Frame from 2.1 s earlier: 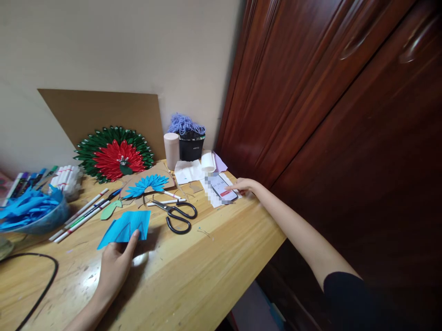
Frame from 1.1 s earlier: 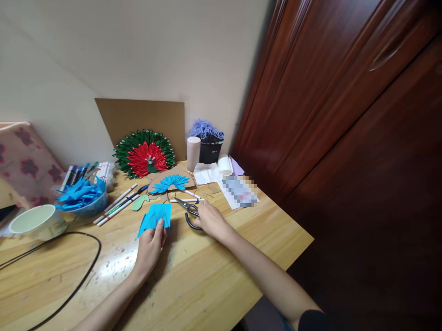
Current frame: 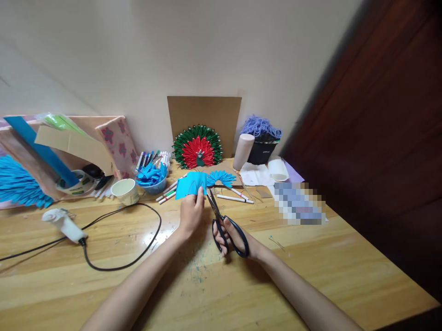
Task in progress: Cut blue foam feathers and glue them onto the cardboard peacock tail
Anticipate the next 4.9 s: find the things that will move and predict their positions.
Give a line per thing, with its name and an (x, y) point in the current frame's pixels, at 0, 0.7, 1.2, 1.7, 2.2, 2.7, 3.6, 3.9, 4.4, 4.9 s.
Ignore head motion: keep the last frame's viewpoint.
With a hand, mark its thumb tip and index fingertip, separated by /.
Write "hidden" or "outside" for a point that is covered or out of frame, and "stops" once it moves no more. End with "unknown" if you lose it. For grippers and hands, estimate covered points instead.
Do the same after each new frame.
blue foam sheet: (191, 187) (201, 190) (203, 194) (203, 195) (202, 189) (212, 191) (209, 194) (209, 197) stops
left hand: (203, 189)/(203, 207) (210, 196)/(203, 213) (213, 197)/(209, 217) (212, 197)/(211, 216) (201, 190)/(203, 203) (209, 195)/(206, 208) (203, 191)/(198, 202) stops

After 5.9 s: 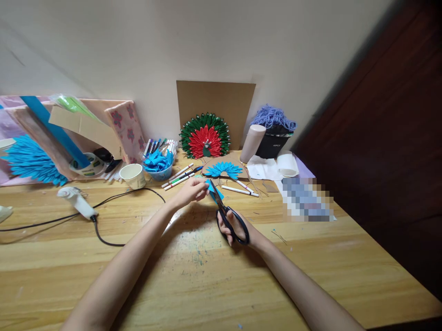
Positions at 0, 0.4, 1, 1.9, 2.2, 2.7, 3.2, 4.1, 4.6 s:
black scissors: (225, 214) (225, 214) (225, 214) (226, 215) (226, 215) (226, 216) (244, 202) (251, 200) (253, 202)
blue foam sheet: (215, 191) (215, 193) (215, 193) (215, 195) (215, 195) (213, 198) (221, 193) (218, 214) (231, 222)
left hand: (211, 184)/(206, 196) (209, 185)/(205, 196) (209, 186)/(204, 196) (213, 183)/(214, 182) (212, 184)/(210, 187) (213, 186)/(211, 190) (214, 182)/(214, 188) (216, 187)/(224, 195) (231, 214)/(234, 210)
right hand: (229, 212)/(219, 223) (230, 212)/(218, 224) (229, 213)/(218, 224) (230, 215)/(220, 223) (233, 214)/(219, 225) (232, 212)/(220, 223) (231, 195)/(233, 203) (233, 211)/(241, 207) (241, 220)/(245, 212)

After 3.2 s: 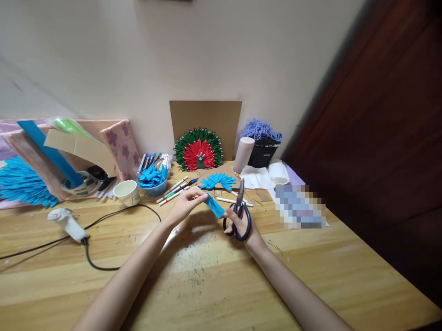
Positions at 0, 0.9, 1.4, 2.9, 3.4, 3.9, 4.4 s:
black scissors: (238, 213) (244, 211) (246, 214) (221, 236) stops
blue foam sheet: (215, 206) (212, 228) (226, 235) (195, 205) stops
left hand: (208, 195)/(208, 201) (210, 201)/(218, 208) (225, 227)/(228, 223) (200, 194)/(194, 201) (199, 193)/(193, 201) (198, 191)/(193, 200) (196, 190)/(192, 199)
right hand: (225, 207)/(228, 215) (227, 224)/(235, 220) (236, 233)/(239, 224) (230, 230)/(216, 249) (232, 229)/(218, 248) (229, 231)/(221, 246) (224, 233)/(220, 244)

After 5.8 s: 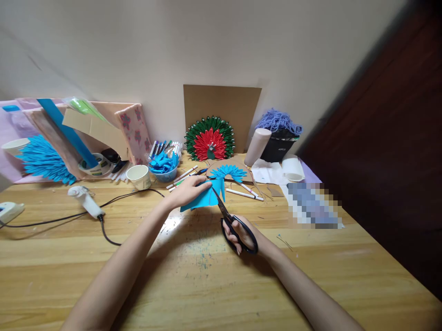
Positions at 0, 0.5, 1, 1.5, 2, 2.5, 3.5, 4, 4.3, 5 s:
black scissors: (230, 222) (229, 222) (238, 214) (235, 216) (236, 216) (235, 216) (233, 218) (232, 217) (233, 218) (248, 207)
blue foam sheet: (206, 196) (207, 196) (226, 184) (222, 186) (223, 190) (221, 191) (221, 193) (221, 195) (221, 198) (224, 202)
left hand: (213, 183)/(206, 191) (213, 183)/(207, 191) (231, 190)/(232, 205) (218, 179)/(215, 186) (223, 184)/(218, 187) (221, 184)/(215, 188) (217, 182)/(215, 188) (221, 185)/(215, 192) (222, 187)/(218, 193) (195, 198)/(188, 201)
right hand: (235, 223)/(227, 234) (233, 222)/(228, 233) (240, 207)/(231, 220) (237, 213)/(228, 226) (242, 210)/(229, 226) (237, 213)/(230, 226) (231, 215)/(229, 225) (228, 216)/(228, 224) (236, 214)/(227, 228) (245, 197)/(238, 212)

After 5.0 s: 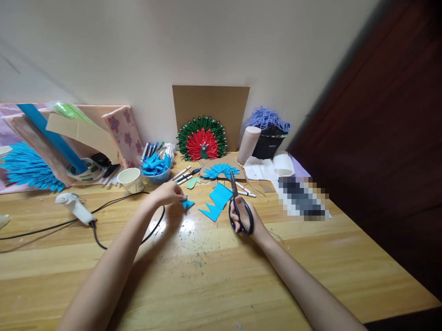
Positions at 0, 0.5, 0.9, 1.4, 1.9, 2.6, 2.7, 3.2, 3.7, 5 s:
black scissors: (238, 204) (252, 195) (248, 195) (240, 204) (238, 203) (246, 198) stops
blue foam sheet: (217, 200) (222, 198) (194, 168) (186, 173) stops
small blue foam feather: (190, 204) (190, 204) (190, 204) (188, 203) hidden hidden hidden (230, 200) (223, 200) (223, 207)
left hand: (189, 199)/(182, 202) (222, 209)/(223, 204) (192, 162)/(192, 162) (194, 208)/(194, 200) (192, 205)/(191, 204) (192, 200)/(196, 201) (199, 201)/(202, 200) (222, 208)/(228, 210) (218, 201)/(221, 198) (222, 203)/(222, 207)
right hand: (236, 195)/(231, 210) (242, 187)/(246, 199) (238, 192)/(242, 201) (240, 207)/(245, 208) (241, 206)/(240, 201) (276, 182)/(286, 181) (273, 180)/(278, 179) (227, 199)/(227, 198) (228, 200)/(229, 199) (225, 203)/(223, 203)

